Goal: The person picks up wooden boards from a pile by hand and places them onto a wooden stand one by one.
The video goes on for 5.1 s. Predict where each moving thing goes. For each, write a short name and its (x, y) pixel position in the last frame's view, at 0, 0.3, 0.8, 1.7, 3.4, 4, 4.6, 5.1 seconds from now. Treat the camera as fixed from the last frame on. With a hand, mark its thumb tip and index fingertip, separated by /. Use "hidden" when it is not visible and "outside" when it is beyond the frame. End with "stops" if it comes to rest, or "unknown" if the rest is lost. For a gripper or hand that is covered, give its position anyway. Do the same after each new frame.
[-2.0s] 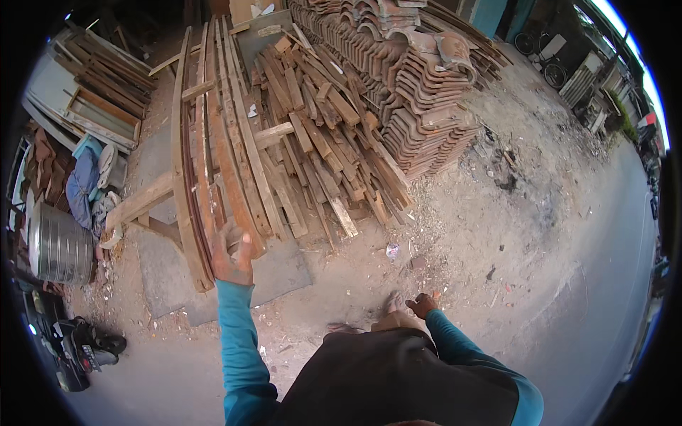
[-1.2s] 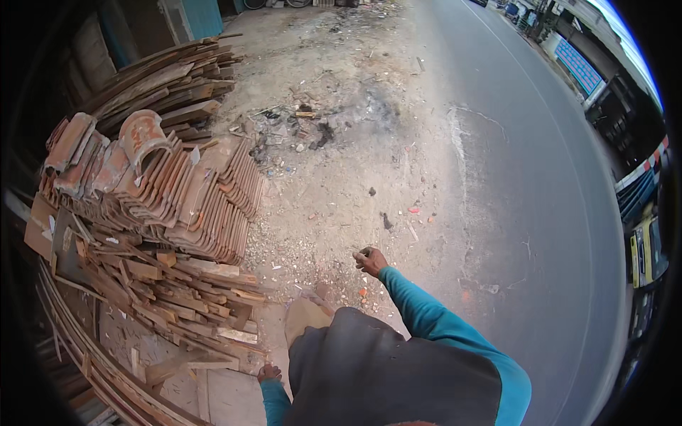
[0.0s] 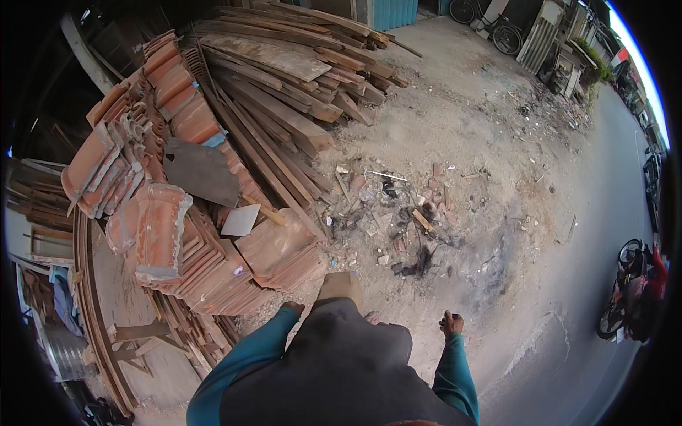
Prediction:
long brown wooden beam: hidden hidden hidden (344, 7) outside outside outside outside
left hand: (306, 307)/(301, 313) (326, 290)/(322, 298) (371, 150)/(366, 153) (391, 60)/(391, 62) (336, 23)/(341, 26) (366, 20)/(374, 22) (377, 38)/(387, 38) (377, 3)/(378, 11)
right hand: (446, 311)/(447, 315) (464, 251)/(464, 257) (452, 232)/(454, 243) (479, 112)/(479, 119) (448, 83)/(451, 87) (456, 101)/(459, 101) (442, 82)/(444, 87) (418, 68)/(421, 72)

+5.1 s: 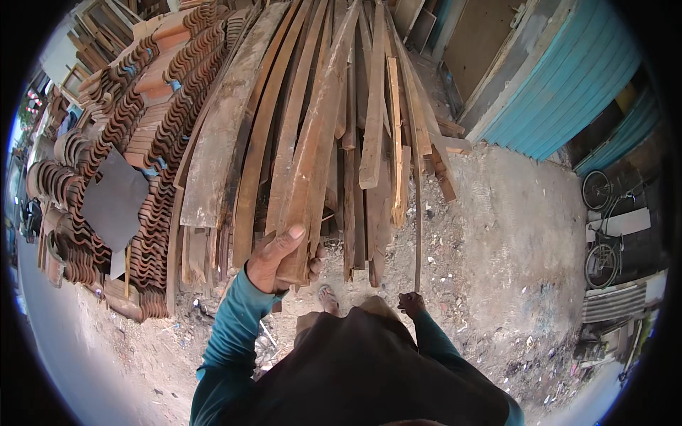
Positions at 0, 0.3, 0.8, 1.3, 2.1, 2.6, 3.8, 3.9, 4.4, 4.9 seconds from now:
long brown wooden beam: (323, 112) (367, 131) (357, 127) (403, 175) (347, 167) (350, 164) (341, 164) (337, 165) (338, 146) (319, 175)
left hand: (298, 229)/(316, 232) (346, 267)/(352, 264) (310, 260)/(312, 256) (294, 274)/(331, 280) (302, 335)/(325, 341) (317, 345)/(329, 350) (335, 350)/(314, 340) (330, 357)/(308, 344) (328, 372)/(309, 359) (300, 406)/(246, 390)
right hand: (400, 295)/(401, 299) (401, 306)/(402, 312) (417, 294)/(419, 297) (406, 314)/(408, 317) (346, 220)/(352, 221) (353, 191)/(346, 198) (332, 214)/(340, 217) (351, 195)/(351, 210) (343, 133)/(335, 142) (298, 247)/(295, 247)

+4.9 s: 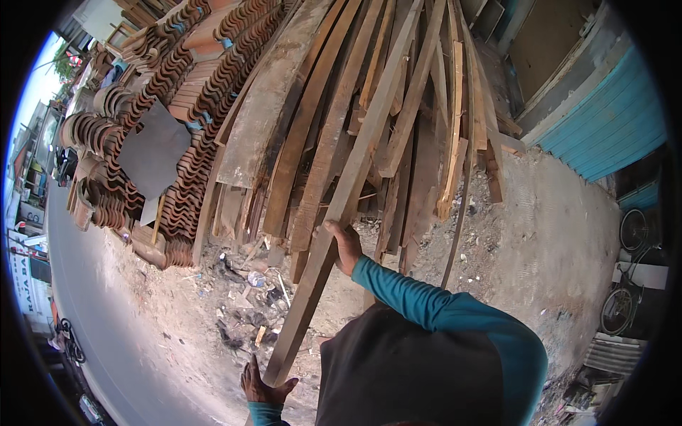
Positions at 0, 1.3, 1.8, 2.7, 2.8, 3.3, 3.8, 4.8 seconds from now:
long brown wooden beam: (362, 154) (371, 265) (347, 304) (201, 390) (182, 384) (112, 339) (85, 310) (64, 253)
left hand: (297, 382)/(249, 358) (337, 386)/(296, 371) (306, 419)/(281, 413) (233, 405)/(220, 411) (224, 398)/(212, 406) (178, 393)/(176, 389) (144, 374)/(145, 372) (106, 339)/(107, 338)
right hand: (330, 224)/(327, 223) (406, 133)/(394, 140) (384, 204)/(362, 209) (142, 355)/(115, 322) (113, 361)/(91, 322) (58, 331)/(52, 320) (52, 308)/(51, 306) (49, 254)/(49, 260)

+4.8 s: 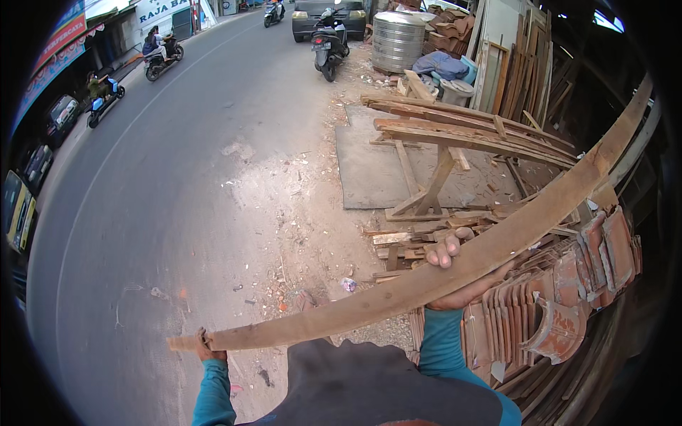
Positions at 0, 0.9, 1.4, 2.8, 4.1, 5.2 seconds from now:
long brown wooden beam: (458, 272) (424, 114) (434, 103) (431, 100) (445, 102) (445, 102)
left hand: (201, 334)/(202, 329) (207, 183)/(212, 185) (221, 152)/(216, 144) (361, 92)/(361, 90) (356, 217)/(366, 214) (427, 407)/(432, 405)
right hand: (513, 266)/(466, 231) (421, 105)/(398, 99) (420, 106)/(400, 101) (406, 165)/(406, 174) (292, 296)/(287, 298) (296, 383)/(287, 379)

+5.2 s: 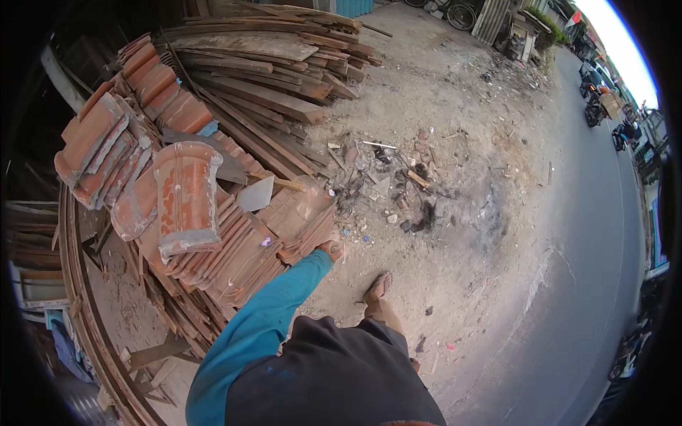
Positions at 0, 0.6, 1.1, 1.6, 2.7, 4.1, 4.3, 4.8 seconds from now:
light orange board with attached block: hidden (311, 17) (311, 17) (311, 17) (305, 14) (314, 1) (319, 3) (329, 12)
left hand: (335, 251)/(330, 243) (339, 261)/(333, 267) (337, 131)/(331, 135) (366, 93)/(358, 98) (337, 26)/(335, 34) (345, 17)/(342, 21) (352, 21)/(349, 25) (368, 35)/(367, 42)
right hand: (403, 355)/(406, 359) (452, 198)/(453, 204) (449, 164)/(448, 172) (435, 110)/(437, 116) (412, 55)/(417, 60) (396, 40)/(398, 43) (395, 36)/(396, 41) (362, 17)/(360, 22)

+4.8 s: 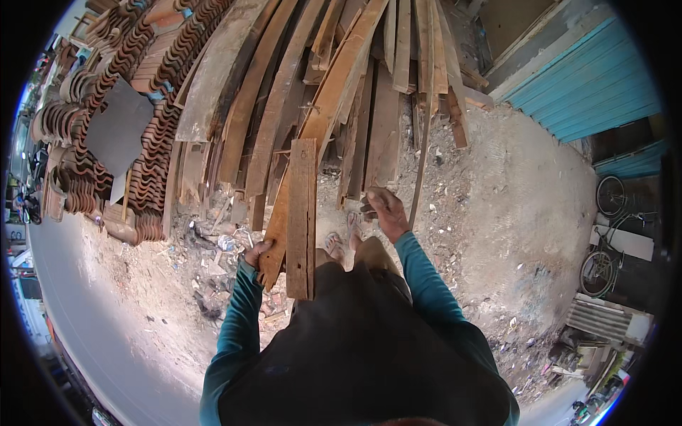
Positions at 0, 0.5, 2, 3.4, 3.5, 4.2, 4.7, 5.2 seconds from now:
light orange board with attached block: (325, 112) (325, 77) (191, 282) (51, 284) (50, 280) (42, 229) (39, 210) (31, 188)
left hand: (267, 243)/(280, 238) (247, 269)/(256, 264) (251, 363)/(224, 356) (149, 373)/(144, 371) (146, 372)/(142, 371) (99, 338)/(98, 336) (81, 311)/(81, 310) (40, 224)/(34, 223)
right hand: (374, 195)/(373, 193) (357, 101)/(354, 109) (211, 165)/(202, 178) (60, 284)/(62, 293) (60, 283)/(62, 292) (58, 241)/(57, 250) (53, 221)/(53, 228) (50, 194)/(56, 193)

